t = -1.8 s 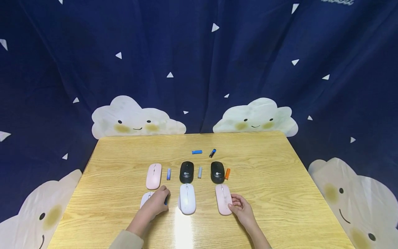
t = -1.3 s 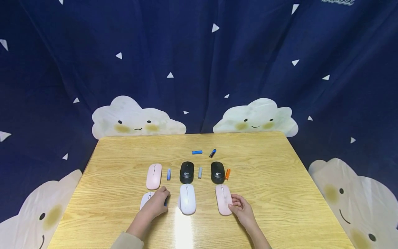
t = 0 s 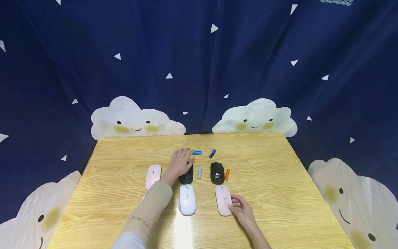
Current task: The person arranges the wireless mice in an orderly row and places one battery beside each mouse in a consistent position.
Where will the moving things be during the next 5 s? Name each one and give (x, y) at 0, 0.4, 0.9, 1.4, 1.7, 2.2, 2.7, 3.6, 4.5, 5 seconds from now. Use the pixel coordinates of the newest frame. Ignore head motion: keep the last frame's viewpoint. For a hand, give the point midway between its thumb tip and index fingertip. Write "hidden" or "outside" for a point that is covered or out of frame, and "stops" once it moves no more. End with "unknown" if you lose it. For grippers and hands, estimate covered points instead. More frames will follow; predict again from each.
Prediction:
bright blue battery: (197, 153) (197, 153) (200, 153) hidden hidden hidden (204, 157) (201, 176) hidden hidden
left hand: (194, 156) (199, 155) (202, 157) (203, 157) (202, 158) (202, 161) (206, 157) (204, 175) (205, 194) (204, 193)

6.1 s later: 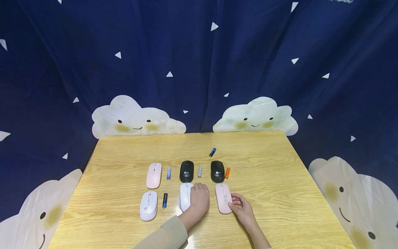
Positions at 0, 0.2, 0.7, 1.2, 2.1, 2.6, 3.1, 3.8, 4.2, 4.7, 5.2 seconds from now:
black and blue battery: (213, 152) (213, 152) (213, 152) (213, 152) (213, 152) (213, 152) (213, 152) (212, 153) (211, 154) (209, 156) (203, 158)
left hand: (204, 193) (204, 193) (203, 183) (189, 190) (186, 199) stops

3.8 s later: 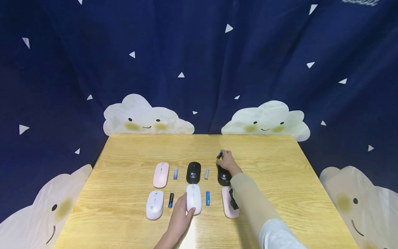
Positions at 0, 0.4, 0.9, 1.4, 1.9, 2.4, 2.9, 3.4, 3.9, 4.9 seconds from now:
black and blue battery: (220, 155) (219, 157) (216, 158) (211, 160) (210, 158) (218, 155) (235, 172) (241, 190) (242, 197) (242, 197)
right hand: (221, 155) (219, 156) (217, 158) (213, 161) (211, 159) (218, 156) (236, 174) (242, 191) (243, 198) (243, 198)

